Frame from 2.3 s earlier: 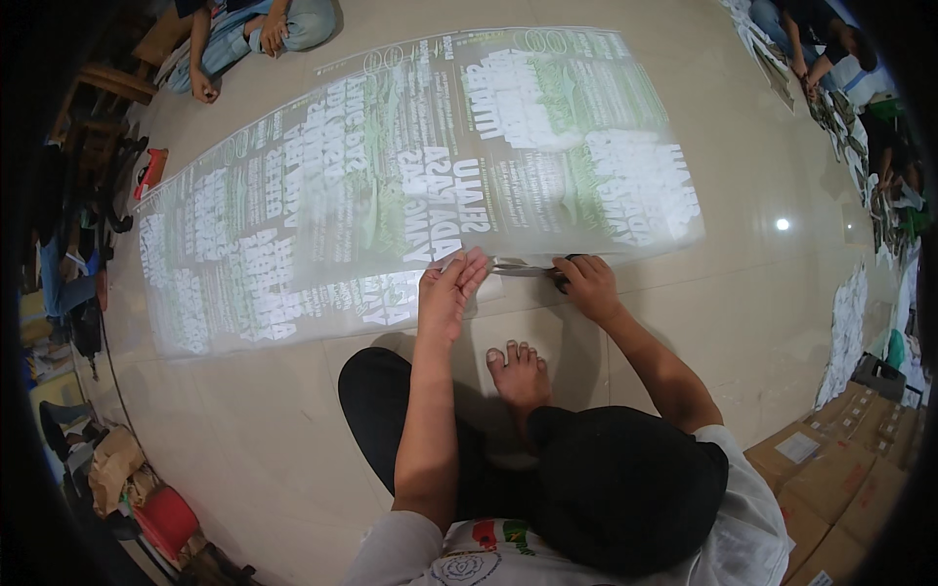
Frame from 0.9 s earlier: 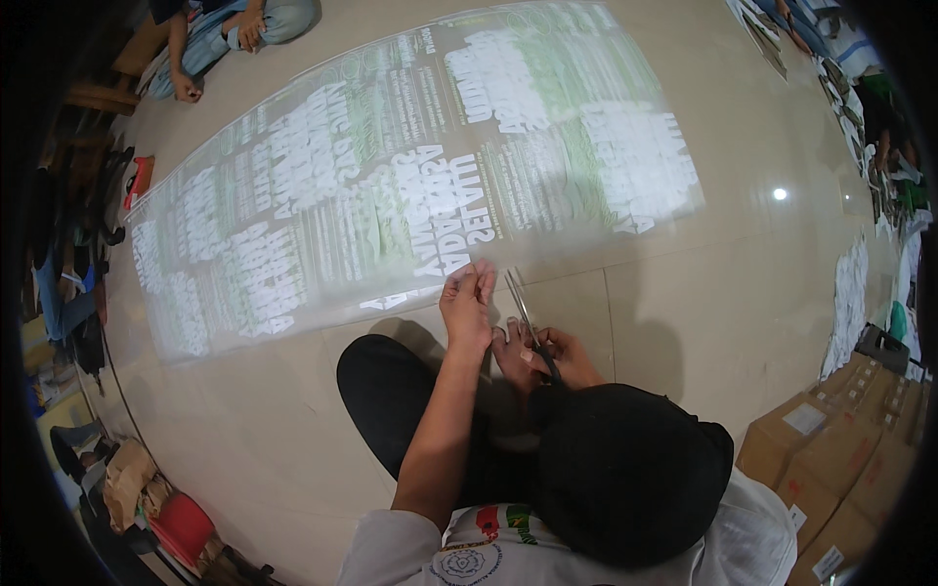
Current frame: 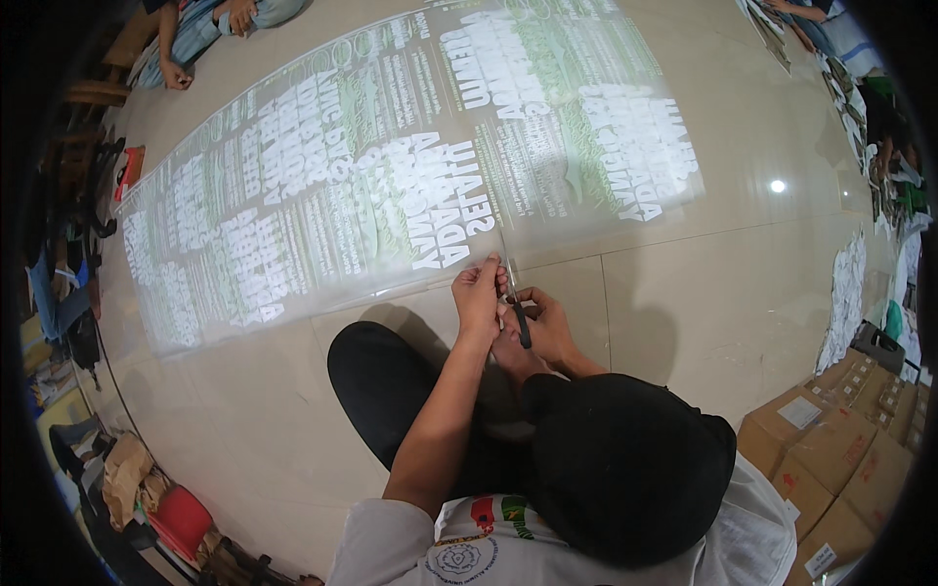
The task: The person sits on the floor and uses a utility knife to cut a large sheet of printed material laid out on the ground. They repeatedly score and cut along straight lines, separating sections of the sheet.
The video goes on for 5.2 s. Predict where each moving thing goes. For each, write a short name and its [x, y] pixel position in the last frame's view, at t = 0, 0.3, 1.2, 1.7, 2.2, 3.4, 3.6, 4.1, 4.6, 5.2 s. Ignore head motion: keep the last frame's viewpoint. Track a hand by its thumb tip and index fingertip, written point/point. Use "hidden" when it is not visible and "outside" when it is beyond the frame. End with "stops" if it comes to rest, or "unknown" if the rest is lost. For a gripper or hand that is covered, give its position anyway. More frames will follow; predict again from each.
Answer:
black-handled scissors: [516, 302] [516, 303] [517, 300] [518, 288] [510, 272] [506, 247] [505, 234] [496, 195] [489, 177] [483, 141]
long printed transfer film: [366, 176] [367, 175] [365, 177] [364, 177] [359, 179] [344, 185] [343, 183] [338, 182] stops
right hand: [503, 308]/[511, 304] [502, 306]/[511, 302] [501, 303]/[511, 302] [502, 296]/[511, 295] [499, 276]/[508, 281] [492, 251]/[499, 263] [490, 238]/[497, 249] [480, 201]/[488, 213] [473, 183]/[483, 194] [465, 148]/[476, 161]

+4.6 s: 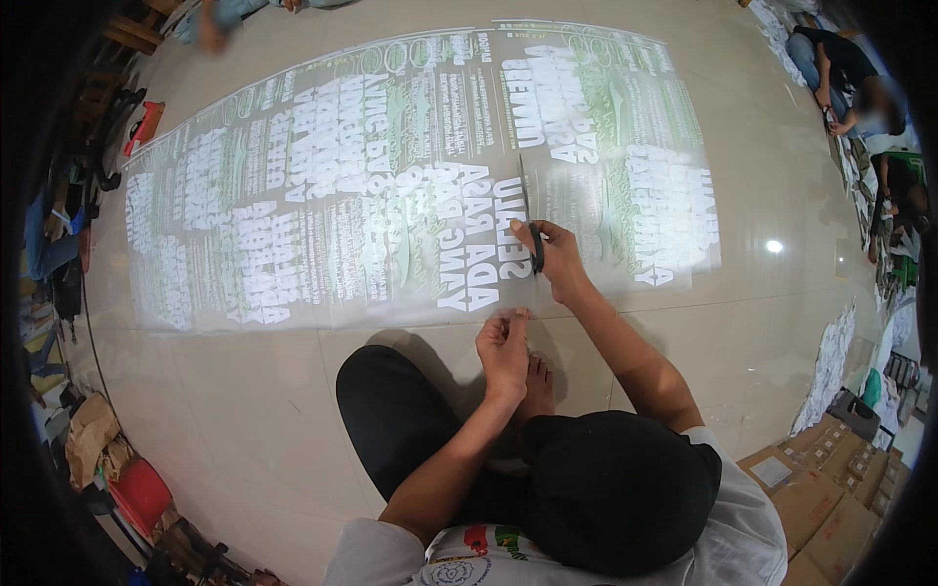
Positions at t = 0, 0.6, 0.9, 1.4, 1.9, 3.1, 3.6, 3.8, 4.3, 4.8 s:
black-handled scissors: [531, 221] [530, 183] [527, 169] [525, 146] [522, 122] [517, 62] [511, 47] [510, 42] [528, 25] [551, 200]
long printed transfer film: [374, 196] [369, 194] [364, 195] [363, 193] [362, 192] [360, 185] [358, 185] [360, 187] [352, 181] [351, 180]
left hand: [522, 311]/[528, 316] [524, 313]/[530, 319] [525, 314]/[530, 321] [526, 315]/[531, 324] [526, 314]/[528, 324] [527, 319]/[530, 331] [529, 327]/[534, 333] [528, 326]/[535, 332] [538, 324]/[544, 328] [543, 321]/[553, 321]
right hand: [515, 225]/[519, 236] [513, 187]/[517, 201] [510, 174]/[517, 190] [509, 150]/[515, 166] [507, 124]/[516, 145] [499, 64]/[513, 80] [493, 41]/[500, 53] [490, 29]/[501, 46] [508, 29]/[517, 42] [535, 218]/[546, 210]

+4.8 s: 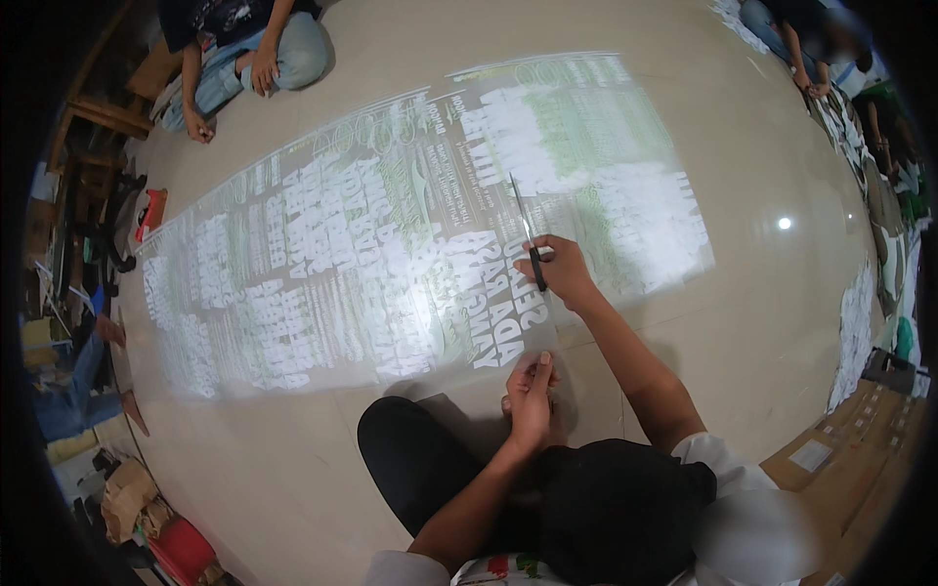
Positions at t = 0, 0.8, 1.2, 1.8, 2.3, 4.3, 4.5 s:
black-handled scissors: [529, 240] [680, 186] [703, 205] [502, 316] [452, 246] [575, 297] [510, 392]
long printed transfer film: [340, 255] [307, 274] [307, 274] [307, 274] [300, 277] [328, 259] [331, 251]
left hand: [538, 358]/[550, 356] [540, 324]/[528, 312] [484, 349]/[457, 357] [458, 356]/[446, 364] [424, 363]/[415, 352] [431, 322]/[436, 326] [441, 320]/[443, 322]
right hand: [516, 261]/[527, 251] [670, 194]/[678, 184] [690, 225]/[701, 208] [492, 339]/[506, 324] [435, 270]/[443, 256] [566, 304]/[564, 290] [501, 396]/[505, 386]

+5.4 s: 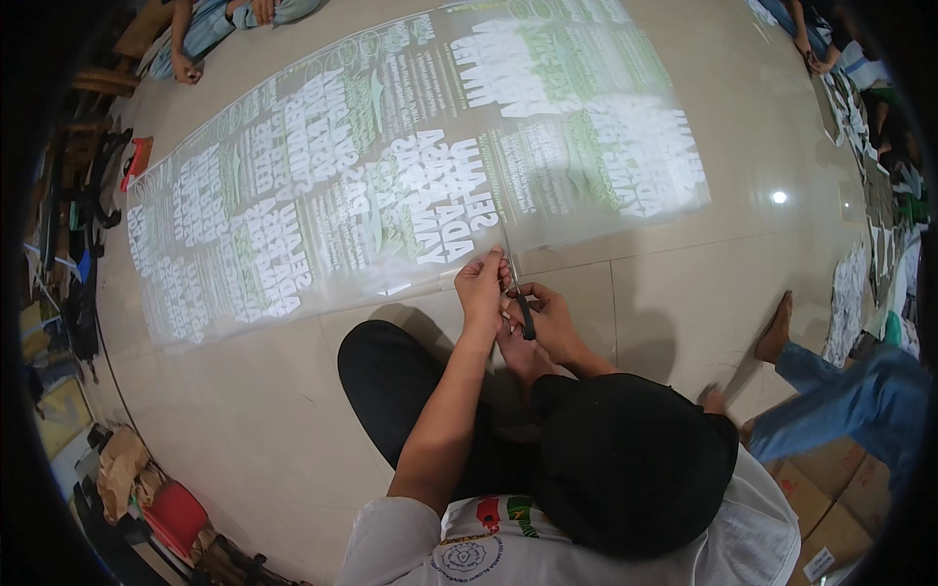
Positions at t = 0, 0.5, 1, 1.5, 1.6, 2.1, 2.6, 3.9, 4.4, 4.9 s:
black-handled scissors: [519, 294] [519, 294] [519, 290] [514, 273] [514, 267] [513, 252] [510, 228] [492, 162] [487, 140] [482, 116]
long printed transfer film: [366, 168] [366, 169] [367, 169] [363, 172] [363, 172] [355, 177] [348, 180] [339, 182] stops
right hand: [506, 302]/[510, 298] [506, 302]/[509, 297] [505, 296]/[507, 293] [503, 282]/[507, 285] [502, 277]/[506, 281] [501, 257]/[506, 266] [495, 232]/[504, 245] [475, 167]/[485, 178] [469, 145]/[482, 157] [464, 121]/[477, 133]

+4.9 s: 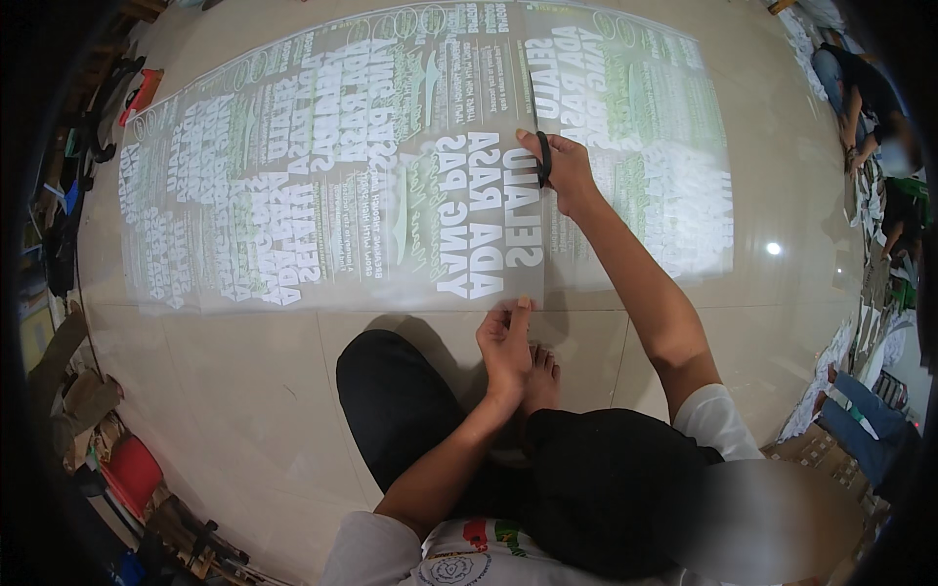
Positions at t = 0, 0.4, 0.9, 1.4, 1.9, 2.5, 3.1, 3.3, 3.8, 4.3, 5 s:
black-handled scissors: [538, 132] [536, 107] [534, 75] [529, 37] outside [558, 156] [544, 164] [532, 147] [676, 147] [727, 174] [548, 356]
long printed transfer film: [361, 168] [359, 166] [358, 162] [356, 163] [352, 158] [336, 164] [330, 168] [341, 164] [401, 158] [391, 157] [401, 159]
left hand: [523, 300]/[532, 307] [521, 304]/[530, 311] [522, 309]/[531, 318] [522, 313]/[532, 322] [523, 308]/[530, 319] [513, 295]/[525, 300] [500, 292]/[512, 293] [494, 288]/[510, 286] [426, 277]/[432, 263] [484, 271]/[488, 272] [510, 274]/[511, 280]
right hand: [519, 134]/[526, 148] [518, 110]/[524, 127] [515, 74]/[525, 91] [508, 36]/[522, 50] outside/[513, 6] [536, 162]/[548, 161] [520, 180]/[539, 176] [513, 169]/[527, 158] [654, 162]/[663, 149] [710, 181]/[720, 175] [542, 366]/[542, 365]

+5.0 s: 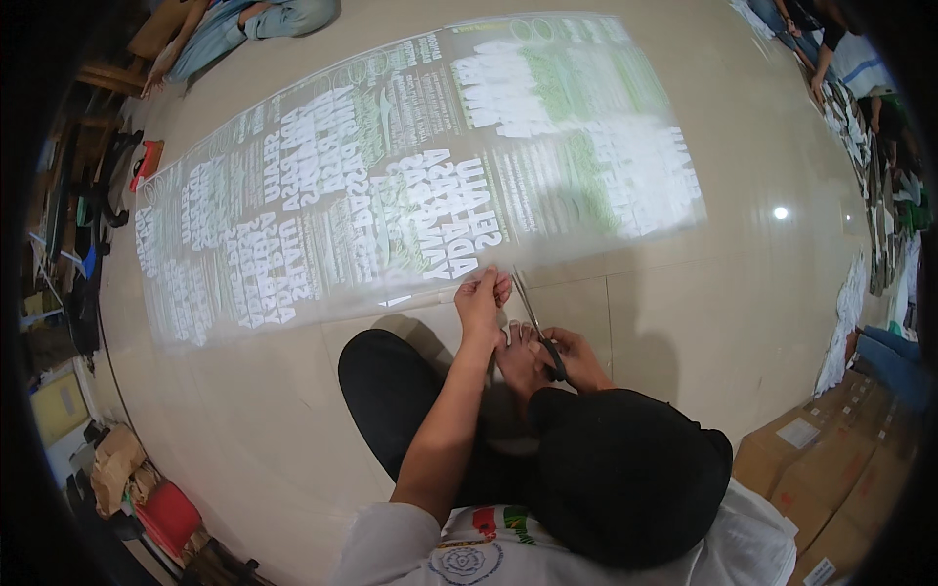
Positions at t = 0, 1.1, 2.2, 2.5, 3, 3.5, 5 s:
black-handled scissors: [539, 334] [521, 309] [516, 283] [515, 278] [512, 274] [513, 250] [488, 164]
long printed transfer film: [378, 183] [382, 182] [372, 187] [369, 190] [362, 192] [360, 195] [345, 193]
left hand: [492, 267]/[495, 272] [497, 267]/[504, 277] [498, 273]/[502, 282] [499, 272]/[503, 283] [495, 272]/[500, 287] [499, 278]/[506, 278] [503, 282]/[507, 285]
right hand: [533, 344]/[536, 346] [508, 314]/[511, 315] [505, 286]/[509, 294] [503, 282]/[509, 294] [501, 276]/[505, 291] [498, 252]/[504, 265] [470, 168]/[481, 181]

